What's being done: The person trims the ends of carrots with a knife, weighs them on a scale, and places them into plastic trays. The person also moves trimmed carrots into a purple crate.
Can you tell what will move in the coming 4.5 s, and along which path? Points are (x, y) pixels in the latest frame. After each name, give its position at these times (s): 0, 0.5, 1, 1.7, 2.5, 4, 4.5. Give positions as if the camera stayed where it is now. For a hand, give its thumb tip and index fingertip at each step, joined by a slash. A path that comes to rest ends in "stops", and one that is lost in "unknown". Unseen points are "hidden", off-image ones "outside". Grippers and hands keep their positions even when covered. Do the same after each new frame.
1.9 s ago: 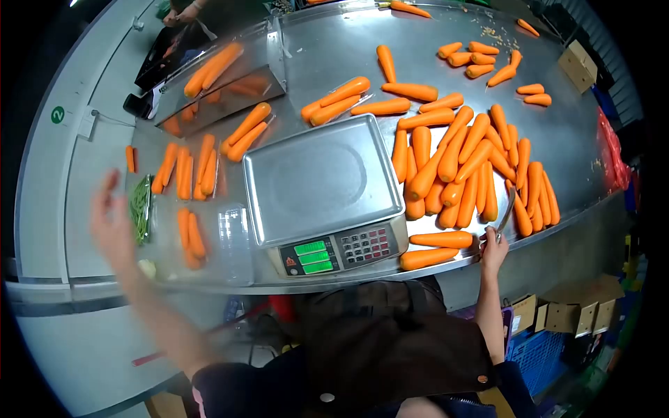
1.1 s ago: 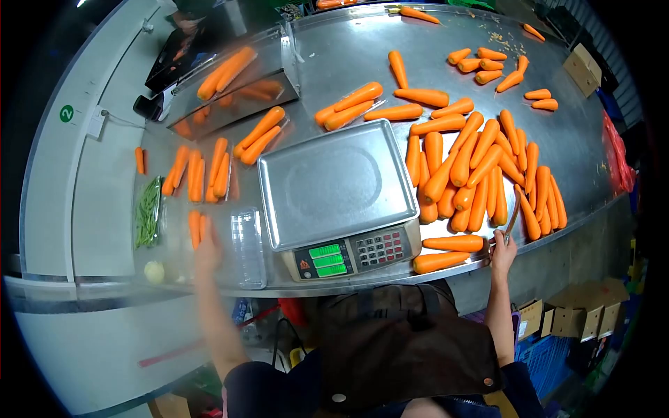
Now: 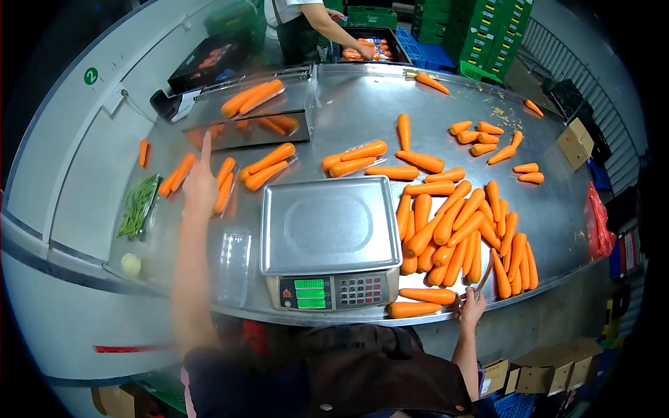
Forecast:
curved knife: (484, 276) (484, 276) (482, 277) (478, 278) (476, 276) (549, 290) (493, 315)
long carrot: (424, 234) (424, 234) (424, 234) (424, 234) (451, 219) (472, 266) (484, 275)
thick carrot: (531, 264) (531, 264) (531, 264) (531, 264) (531, 264) (534, 282) (479, 287)
clear plastic tray: (233, 269) (233, 269) (233, 261) (248, 261) (339, 235) stops
left hand: (210, 170)/(206, 134) (292, 178)/(295, 172) (246, 284)/(237, 285) (234, 247)/(232, 248) (454, 234)/(444, 218) (490, 276)/(489, 265) (499, 308)/(495, 280)
right hand: (470, 287)/(467, 290) (470, 287)/(468, 290) (469, 287)/(466, 290) (467, 290)/(464, 292) (467, 289)/(462, 292) (537, 292)/(535, 291) (476, 321)/(487, 309)

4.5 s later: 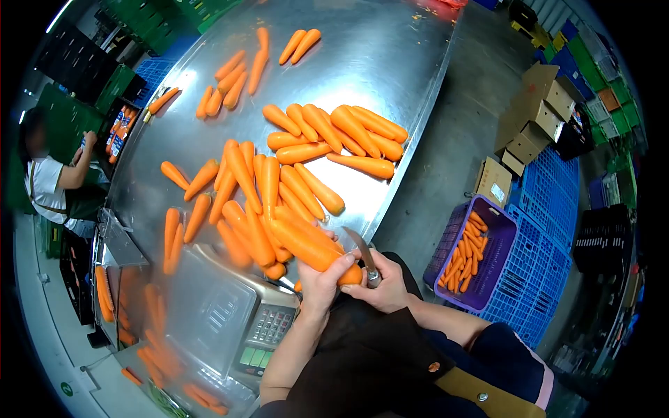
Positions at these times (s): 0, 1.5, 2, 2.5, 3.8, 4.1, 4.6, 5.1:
curved knife: (364, 254) (381, 281) (363, 275) (302, 268) (346, 211) (347, 216) (350, 217) (362, 221)
long carrot: (308, 232) (356, 263) (347, 265) (253, 309) (192, 335) (192, 335) (193, 317) (132, 234)
thick carrot: (316, 250) (354, 284) (344, 292) (259, 329) (208, 330) (208, 330) (209, 315) (139, 230)
clear plastic tray: (217, 317) (217, 317) (217, 317) (217, 317) (217, 317) (217, 317) (208, 314) (140, 234)
left hand: (350, 257)/(321, 227) (368, 282)/(352, 258) (355, 296)/(339, 267) (271, 342)/(251, 292) (194, 353)/(162, 332) (211, 344)/(176, 318) (212, 337)/(189, 309) (149, 250)/(130, 240)
right hand: (345, 288)/(350, 255) (408, 265)/(423, 267) (395, 261)/(408, 265) (300, 311)/(290, 283) (336, 240)/(337, 237) (337, 240)/(337, 238) (341, 240)/(340, 241) (345, 242)/(345, 242)

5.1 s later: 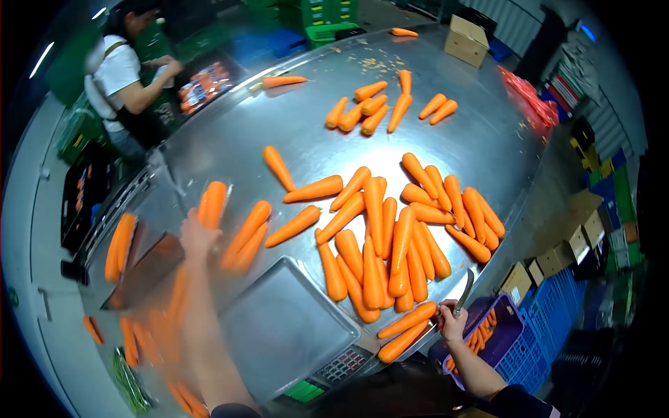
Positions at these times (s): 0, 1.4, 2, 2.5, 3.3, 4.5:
curved knife: (464, 293) (455, 291) (454, 290) (454, 261) (468, 248) (470, 164)
long carrot: (206, 206) (215, 219) stops
thick carrot: (215, 206) (222, 220) stops
long carrot: (341, 217) (341, 217) (341, 217) (341, 217) (346, 213) (364, 334)
long tapered carrot: (475, 213) (475, 213) (475, 213) (475, 213) (475, 213) (487, 203)
clear plastic tray: hidden (213, 388) (269, 351) (266, 338) stops
left hand: (217, 235)/(195, 209) (228, 394)/(223, 398) (290, 364)/(280, 362) (400, 316)/(387, 299) (344, 229)/(340, 216) (331, 319)/(351, 311)
right hand: (443, 306)/(441, 306) (441, 309)/(439, 307) (440, 308)/(438, 307) (449, 278)/(457, 262) (466, 262)/(466, 255) (471, 185)/(468, 181)

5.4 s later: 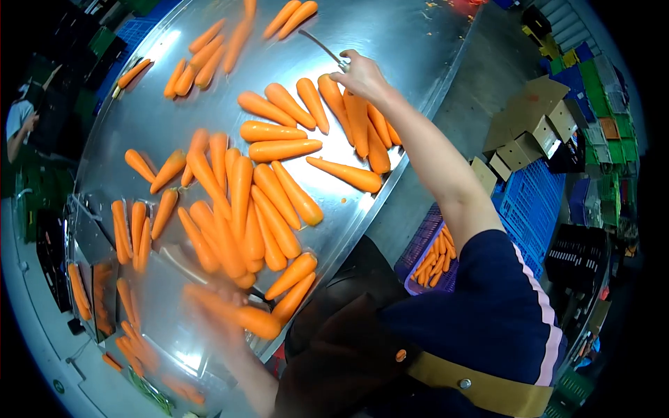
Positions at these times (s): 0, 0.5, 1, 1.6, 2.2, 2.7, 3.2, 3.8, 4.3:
curved knife: (326, 50) (310, 53) (366, 229) (320, 327) (314, 335) (293, 333) (248, 293) (182, 352) (167, 336)
long carrot: (235, 311) (227, 318) (288, 279) (280, 316) (273, 318) (275, 292) (188, 368) (190, 401) (202, 414)
long tapered carrot: (358, 120) (331, 106) (289, 253) (286, 317) (307, 303) (278, 291) (236, 307) (219, 357) (195, 329)
left hand: (186, 300)/(207, 289) (183, 307)/(203, 298) (256, 264)/(250, 242) (298, 335)/(285, 309) (312, 318)/(301, 298) (274, 299)/(256, 269) (194, 356)/(178, 347) (189, 390)/(179, 392) (205, 406)/(201, 409)
right hand: (334, 76)/(344, 63) (319, 83)/(327, 66) (327, 279)/(336, 250) (347, 320)/(353, 316) (318, 343)/(321, 338) (308, 348)/(307, 316) (252, 336)/(248, 317) (210, 384)/(210, 372) (195, 357)/(185, 339)

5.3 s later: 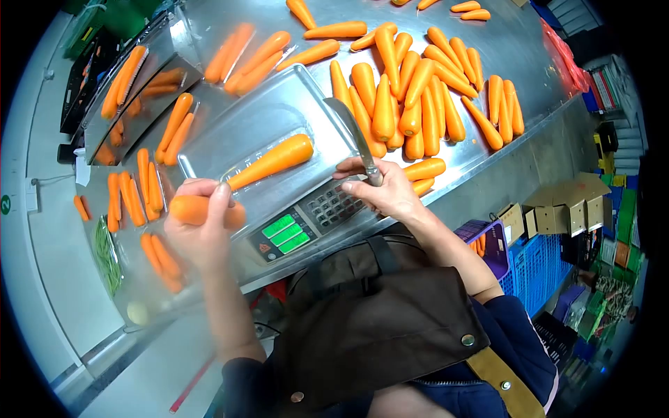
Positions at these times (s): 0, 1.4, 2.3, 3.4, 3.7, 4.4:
curved knife: (355, 141) (165, 185) (411, 101) (453, 110) (355, 52) (379, 4)
long carrot: (205, 212) (200, 163) (247, 167) (263, 153) (259, 154) (184, 172)
stout carrot: (365, 87) (365, 87) (365, 87) (365, 87) (364, 92) (346, 62)
left hand: (219, 188)/(217, 190) (226, 321)/(229, 324) (196, 320)/(190, 324) (246, 171)/(240, 152) (245, 174)/(239, 153) (175, 181)/(181, 166)
right hand: (344, 186)/(341, 171) (205, 176)/(199, 156) (393, 134)/(393, 124) (450, 129)/(450, 121) (360, 72)/(372, 67) (351, 33)/(362, 35)

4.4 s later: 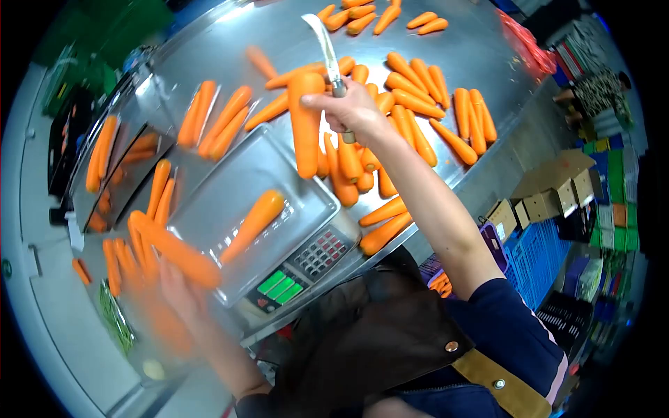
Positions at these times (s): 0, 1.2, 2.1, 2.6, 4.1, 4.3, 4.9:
curved knife: (328, 57) (391, 134) (422, 113) (414, 104) (451, 189) (486, 183) (506, 148)
long carrot: (176, 251) (240, 232) (197, 97) (201, 114) (217, 112) stops
long tapered carrot: (254, 225) (266, 225) (210, 104) (216, 109) (236, 112) stops
stout carrot: (305, 123) (340, 214) (377, 193) (369, 187) (413, 253) (436, 239) (460, 198)
clear plastic tray: (251, 230) (258, 226) (207, 102) (211, 115) (225, 114) stops
clear plastic tray: (201, 307) (201, 307) hidden hidden (220, 279) (241, 243) (247, 216)
left hand: (170, 262)/(172, 246) (254, 253)/(228, 213) (205, 126)/(187, 94) (207, 129)/(189, 109) (233, 261)/(223, 268) (257, 248)/(246, 247) (410, 237)/(402, 214)
right hand: (303, 98)/(316, 94) (352, 189)/(343, 173) (398, 155)/(385, 150) (388, 146)/(376, 142) (436, 233)/(427, 221) (466, 218)/(456, 204) (487, 171)/(477, 168)

